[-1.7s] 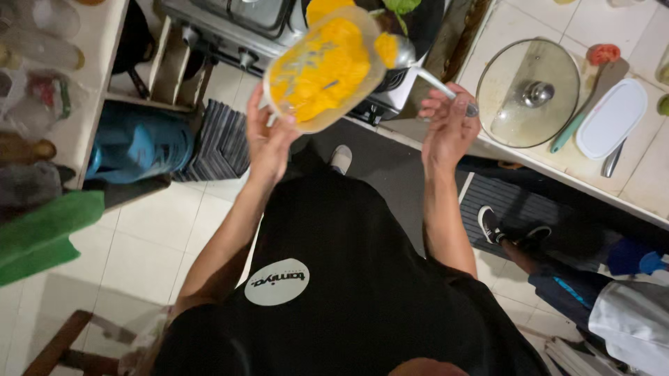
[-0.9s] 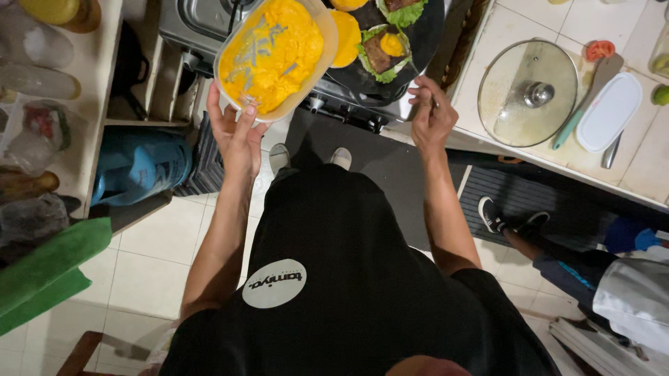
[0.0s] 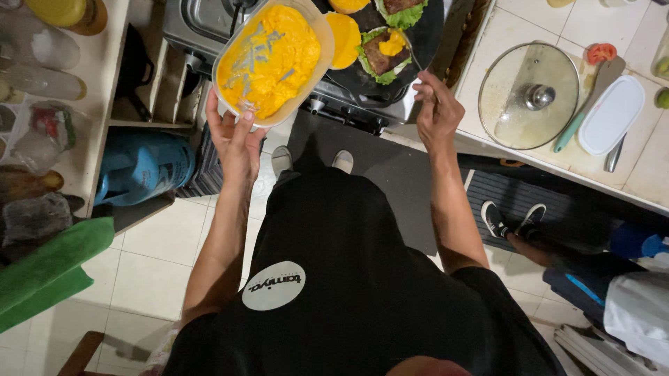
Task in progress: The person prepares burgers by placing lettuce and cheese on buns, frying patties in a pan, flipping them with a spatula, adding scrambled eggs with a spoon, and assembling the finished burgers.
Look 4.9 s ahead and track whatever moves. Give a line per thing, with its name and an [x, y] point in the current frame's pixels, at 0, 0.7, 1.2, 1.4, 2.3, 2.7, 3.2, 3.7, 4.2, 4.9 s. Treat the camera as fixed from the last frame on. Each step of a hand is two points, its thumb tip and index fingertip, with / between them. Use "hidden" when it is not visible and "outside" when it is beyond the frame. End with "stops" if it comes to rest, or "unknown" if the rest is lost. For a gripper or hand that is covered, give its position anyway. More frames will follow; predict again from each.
plastic container of yellow spread: [273, 61] [278, 63] [280, 68] [278, 68] [339, 55] [326, 15] [296, 5] [268, 20] [269, 13] [267, 105]
metal spoon: [414, 60] [417, 61] [420, 61] [411, 72] [366, 95] [329, 76] [413, 12] [430, 6] [431, 1] outside
left hand: [251, 113]/[215, 86] [258, 116]/[221, 88] [259, 119]/[222, 94] [259, 118]/[221, 93] [308, 112]/[274, 71] [294, 77]/[259, 32] [273, 67]/[230, 32] [255, 79]/[210, 57] [253, 74]/[208, 51] [279, 158]/[235, 155]
right hand: [426, 85]/[425, 73] [426, 93]/[421, 81] [425, 98]/[421, 83] [421, 100]/[416, 87] [400, 101]/[388, 96] [364, 85]/[353, 83] [454, 23]/[438, 20] [444, 30]/[440, 17] [445, 26]/[439, 14] [458, 5]/outside

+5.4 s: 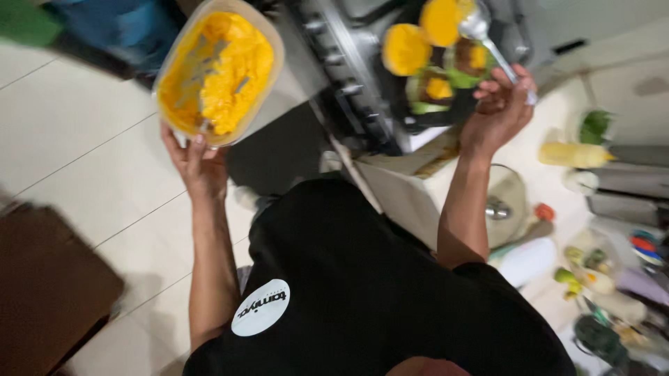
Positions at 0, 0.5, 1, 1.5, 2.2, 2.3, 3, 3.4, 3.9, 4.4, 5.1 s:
plastic container of yellow spread: [218, 72] [10, 152] outside outside hidden hidden hidden hidden hidden hidden hidden
metal spoon: [494, 52] [119, 89] outside outside [238, 189] [285, 199] [471, 135] [471, 108] [494, 100] [483, 97] [491, 95]
left hand: [201, 137]/[163, 113] [20, 218]/[18, 207] outside outside [124, 127]/[131, 120] [165, 132]/[172, 121] [371, 76]/[379, 66] [407, 70]/[415, 60] [416, 76]/[421, 65] stops
right hand: [530, 82]/[517, 67] [155, 77]/[145, 79] outside outside [265, 212]/[259, 204] [309, 225]/[301, 217] [491, 163]/[483, 156] [498, 126]/[487, 122] [522, 112]/[510, 110] [512, 109]/[500, 107] [521, 104]/[508, 102]

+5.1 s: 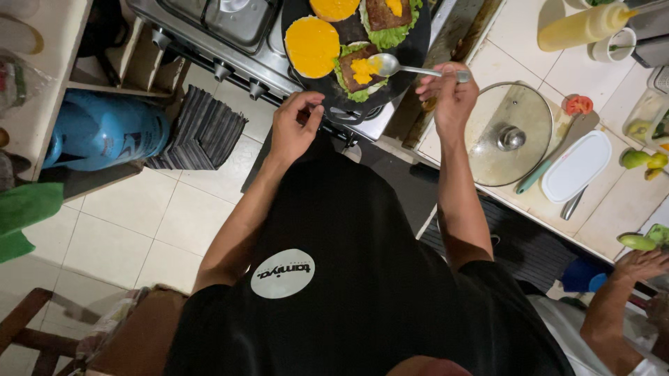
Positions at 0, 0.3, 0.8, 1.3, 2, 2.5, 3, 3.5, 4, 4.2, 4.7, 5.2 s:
metal spoon: [414, 70] [415, 57] [411, 52] [413, 74] [422, 81] [419, 82] [393, 89] [416, 76] [392, 67] [393, 58] [422, 69] [417, 79]
left hand: [321, 108]/[321, 96] [321, 108]/[322, 96] [327, 110]/[329, 99] [351, 97]/[348, 86] [348, 95]/[344, 87] [348, 96]/[344, 88] [334, 100]/[328, 90] [324, 102]/[317, 92] [335, 100]/[330, 90] [331, 102]/[324, 92] stops
right hand: [450, 65]/[436, 68] [451, 56]/[436, 58] [448, 52]/[434, 52] [448, 76]/[437, 75] [457, 85]/[443, 82] [453, 84]/[440, 82] [427, 90]/[415, 89] [451, 78]/[439, 77] [424, 64]/[413, 65] [423, 54]/[412, 56] [457, 73]/[443, 71] [450, 80]/[437, 78]

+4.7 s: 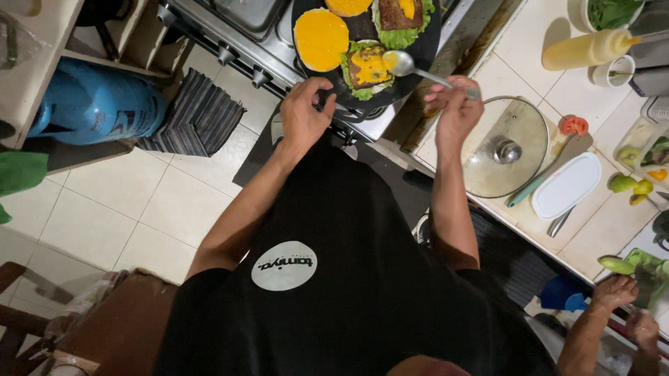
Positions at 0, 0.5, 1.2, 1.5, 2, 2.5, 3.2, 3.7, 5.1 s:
metal spoon: [428, 75] [422, 85] [423, 72] [427, 66] [393, 83] [397, 94] [438, 65] [434, 32] [424, 20]
left hand: [333, 97]/[328, 86] [333, 96]/[328, 85] [330, 97]/[325, 85] [335, 94]/[330, 83] [330, 95]/[325, 84] [336, 98]/[331, 86] [350, 93]/[348, 86] [340, 94]/[336, 85] [333, 88]/[328, 78]
right hand: [461, 83]/[448, 79] [455, 88]/[441, 86] [459, 79]/[446, 76] [460, 77]/[448, 72] [423, 90]/[413, 87] [424, 101]/[414, 98] [473, 83]/[461, 76] [464, 43]/[453, 39] [454, 30]/[445, 25]

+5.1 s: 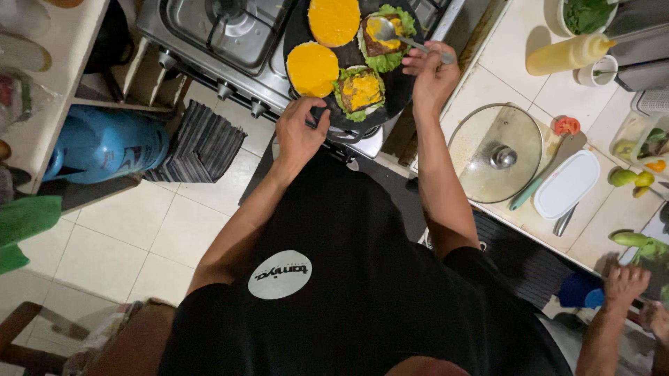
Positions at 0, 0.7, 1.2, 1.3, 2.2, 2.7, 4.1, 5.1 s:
metal spoon: [409, 42] [422, 57] [409, 27] [416, 26] [445, 51] [414, 55] [435, 54] [419, 52]
right hand: [438, 49]/[428, 45] [454, 66]/[443, 60] [435, 36]/[428, 31] [442, 34]/[434, 28] [474, 61]/[462, 55] [445, 60]/[434, 56] [462, 62]/[452, 56] [443, 69]/[438, 68]

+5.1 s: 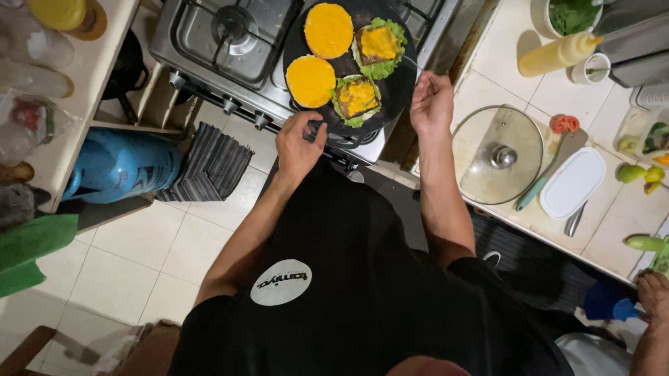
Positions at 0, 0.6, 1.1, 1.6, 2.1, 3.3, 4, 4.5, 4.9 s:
metal spoon: [412, 62] [404, 79] [399, 42] [394, 67] [433, 73] [542, 170] [548, 163] stops
left hand: [325, 126]/[319, 118] [326, 123]/[319, 114] [320, 122]/[313, 114] [325, 124]/[319, 115] [376, 130]/[375, 121] [442, 162]/[442, 153] [342, 103]/[336, 94] [280, 64]/[280, 52] [298, 43]/[297, 37]
right hand: [436, 75]/[431, 75] [429, 84]/[421, 81] [424, 43]/[418, 41] [412, 69]/[407, 67] [444, 94]/[438, 85] [539, 187]/[546, 183] [437, 110]/[436, 102] [400, 61]/[399, 56] [354, 23]/[349, 17]

